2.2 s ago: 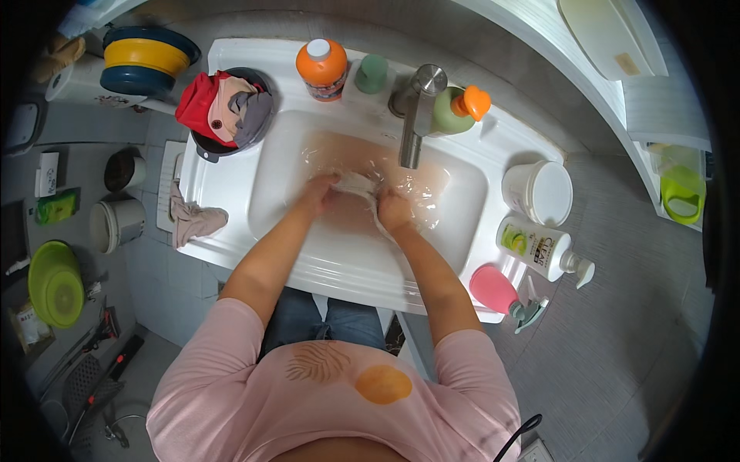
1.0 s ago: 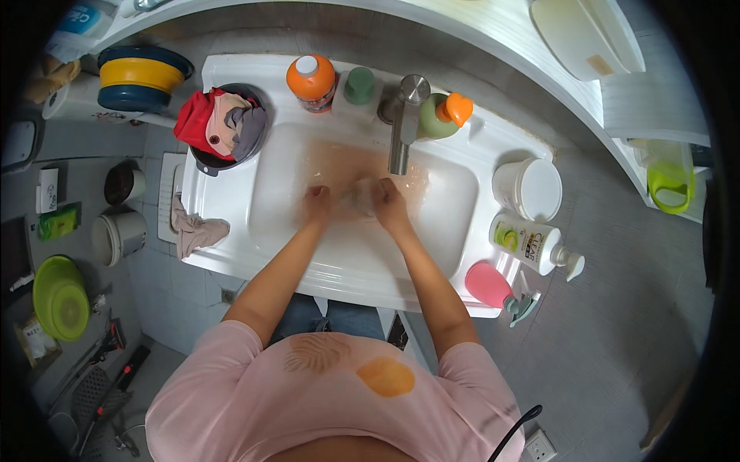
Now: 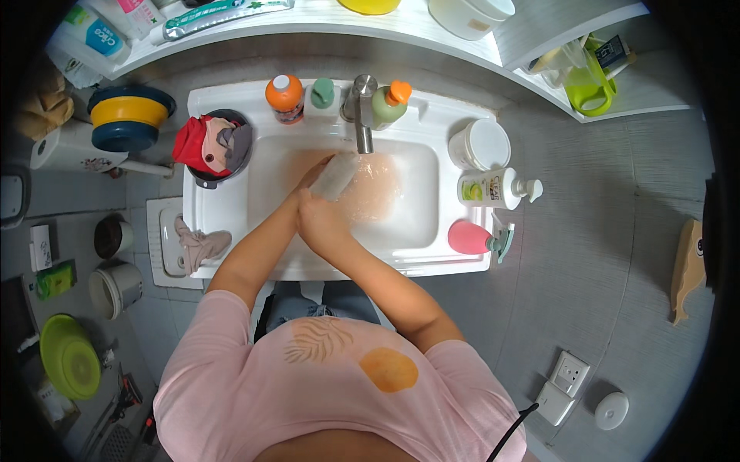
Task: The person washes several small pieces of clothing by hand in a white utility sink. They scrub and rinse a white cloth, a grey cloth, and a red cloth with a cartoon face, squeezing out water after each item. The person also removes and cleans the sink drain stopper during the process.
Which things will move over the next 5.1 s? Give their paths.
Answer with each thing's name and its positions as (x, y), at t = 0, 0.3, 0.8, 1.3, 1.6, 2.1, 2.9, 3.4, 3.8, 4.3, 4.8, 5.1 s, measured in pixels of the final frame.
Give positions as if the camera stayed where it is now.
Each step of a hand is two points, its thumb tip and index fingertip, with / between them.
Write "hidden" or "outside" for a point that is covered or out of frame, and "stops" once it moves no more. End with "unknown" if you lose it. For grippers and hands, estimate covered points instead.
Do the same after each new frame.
white sock: (334, 177) (317, 187) (311, 172) (319, 168) (326, 170) (311, 189) (309, 205) (294, 209) (287, 212) (290, 205) (299, 215) (293, 219)
left hand: (338, 160)/(350, 159) (335, 175)/(346, 171) (325, 154)/(333, 147) (338, 165)/(345, 153) (344, 166)/(351, 152) (344, 170)/(349, 151) (342, 186)/(348, 175) (324, 200)/(326, 181) (321, 198)/(327, 176) (326, 185)/(334, 163) (316, 178)/(338, 164) (309, 174)/(341, 172)
right hand: (303, 211)/(307, 203) (318, 224)/(324, 207) (318, 210)/(326, 190) (296, 193)/(303, 191) (294, 195)/(305, 192) (343, 212)/(346, 193) (404, 213)/(403, 212) (419, 102)/(418, 103) (400, 80)/(392, 94) (402, 82)/(393, 95) (323, 185)/(320, 164) (312, 201)/(313, 169)

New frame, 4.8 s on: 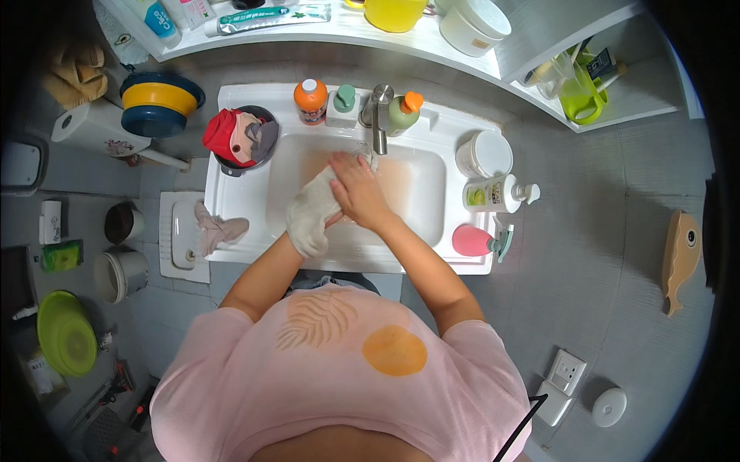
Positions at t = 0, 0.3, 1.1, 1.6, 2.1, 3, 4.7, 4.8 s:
white sock: (316, 204) (310, 208) (323, 198) (312, 198) (322, 191) (332, 195) hidden hidden
left hand: (334, 172)/(354, 162) (327, 169)/(356, 170) (329, 148)/(371, 159) (339, 174)/(346, 165) (293, 160)/(339, 159) (303, 152)/(344, 156) (370, 178)/(377, 180) (371, 180)/(377, 182)
right hand: (340, 179)/(337, 161) (328, 192)/(331, 165) (428, 120)/(418, 129) (414, 95)/(405, 106) (418, 105)/(404, 118) (320, 196)/(319, 171) (370, 175)/(366, 188) (365, 179)/(363, 190)

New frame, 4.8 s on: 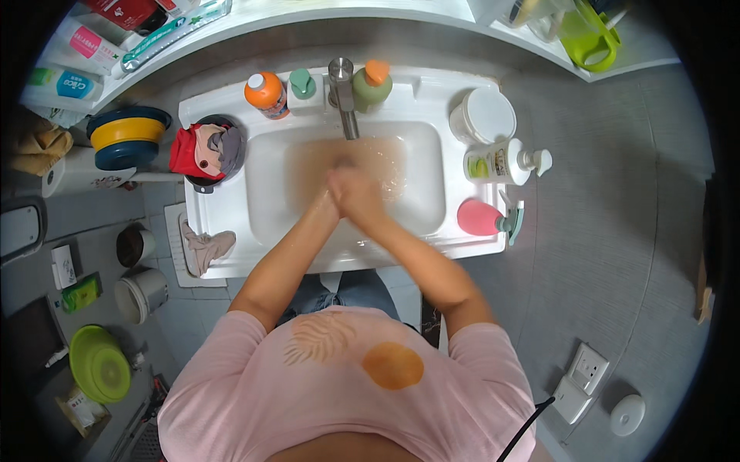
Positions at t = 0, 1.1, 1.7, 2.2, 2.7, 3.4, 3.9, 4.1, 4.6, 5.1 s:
white sock: hidden hidden (346, 179) (349, 172) (343, 169) (348, 188) (353, 181) (358, 185) (364, 186) (369, 187)
left hand: (356, 166)/(364, 166) (357, 160)/(367, 158) (340, 153)/(351, 156) (342, 157)/(351, 150) (339, 155)/(345, 145) (348, 172)/(355, 162) (341, 159)/(349, 159) (344, 165)/(354, 163) (362, 154)/(372, 159) (362, 152)/(371, 158)
right hand: (346, 167)/(348, 179) (342, 173)/(343, 173) (392, 101)/(384, 114) (382, 60)/(371, 73) (370, 117)/(357, 122) (358, 156)/(348, 148) (373, 156)/(356, 161) (390, 148)/(367, 150) (335, 170)/(344, 173) (364, 133)/(362, 152)

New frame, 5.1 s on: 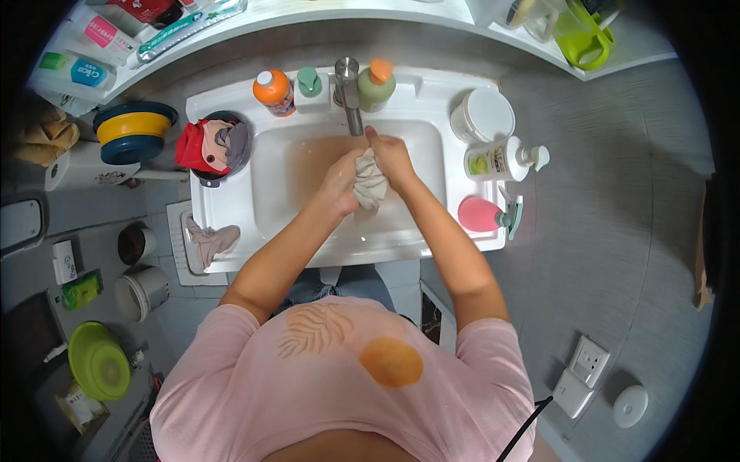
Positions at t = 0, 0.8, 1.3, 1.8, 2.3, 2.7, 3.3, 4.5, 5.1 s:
white sock: (369, 181) (366, 178) (364, 175) (365, 157) (347, 165) (337, 182) (364, 165) (362, 176) (358, 187)
left hand: (362, 149)/(371, 154) (348, 148)/(362, 153) (362, 138)/(369, 144) (311, 175)/(320, 172) (337, 147)/(346, 146) (352, 146)/(355, 151) (336, 176)/(341, 172) (350, 143)/(365, 151) (356, 151)/(364, 160)
right hand: (364, 130)/(362, 149) (330, 155)/(338, 165) (363, 135)/(364, 148) (401, 135)/(403, 138) (354, 154)/(355, 154) (341, 152)/(347, 158) (374, 160)/(373, 153) (355, 126)/(357, 138) (348, 147)/(353, 153)

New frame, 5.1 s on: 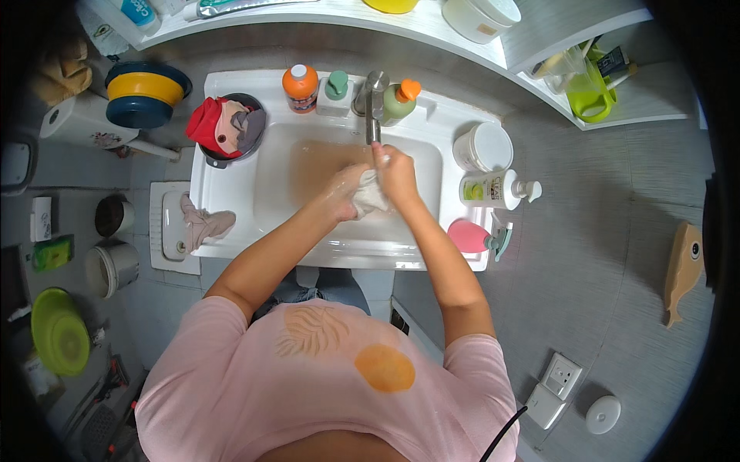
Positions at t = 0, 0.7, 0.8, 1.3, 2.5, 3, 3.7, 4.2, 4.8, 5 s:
white sock: (369, 194) (371, 179) (348, 182) (346, 187) (345, 192) (342, 191) (334, 181) (336, 196) (336, 189) (338, 200)
left hand: (374, 160)/(379, 170) (355, 168)/(362, 173) (349, 160)/(357, 165) (352, 163)/(359, 168) (331, 179)/(335, 182) (340, 172)/(341, 176) (333, 159)/(342, 163) (321, 191)/(317, 190) (337, 182)/(341, 180) (339, 180)/(342, 181)
right hand: (368, 155)/(370, 162) (385, 165)/(388, 160) (342, 182)/(346, 176) (345, 158)/(352, 166) (346, 189)/(352, 180) (349, 172)/(353, 169) (316, 184)/(322, 177) (354, 200)/(351, 185) (310, 201)/(317, 190) (342, 181)/(346, 172)

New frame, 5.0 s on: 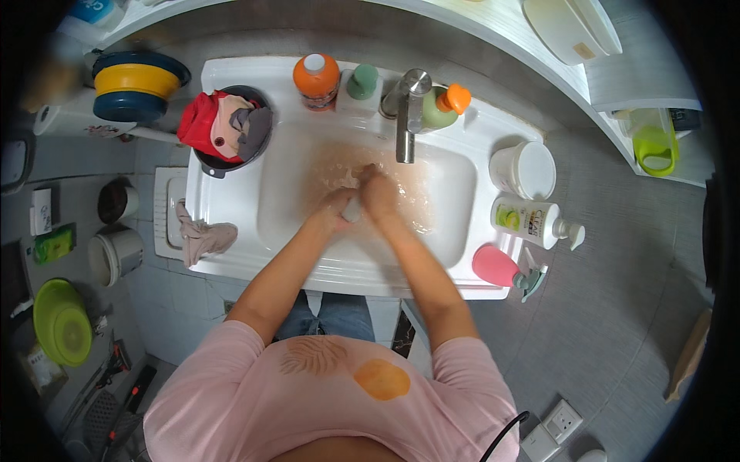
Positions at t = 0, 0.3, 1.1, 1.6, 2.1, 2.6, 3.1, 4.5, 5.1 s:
white sock: (353, 207) (350, 186) (361, 195) (363, 177) (283, 151) (228, 137) (214, 159) stops
grey-beige sock: (202, 236) (202, 236) (202, 236) (202, 236) (202, 236) (202, 236) (203, 236) (278, 204) (384, 230)
left hand: (356, 187)/(359, 186) (326, 193)/(314, 175) (359, 178)/(365, 170) (365, 146)/(376, 166) (347, 164)/(352, 179) (244, 154)/(233, 124) (186, 216)/(179, 218) (263, 211)/(294, 215) (293, 205)/(304, 214)
right hand: (359, 188)/(363, 177) (375, 202)/(377, 178) (350, 208)/(345, 194) (365, 186)/(355, 188) (332, 204)/(336, 200) (263, 199)/(264, 187) (298, 225)/(296, 220) (285, 179)/(289, 171) (439, 209)/(429, 208)

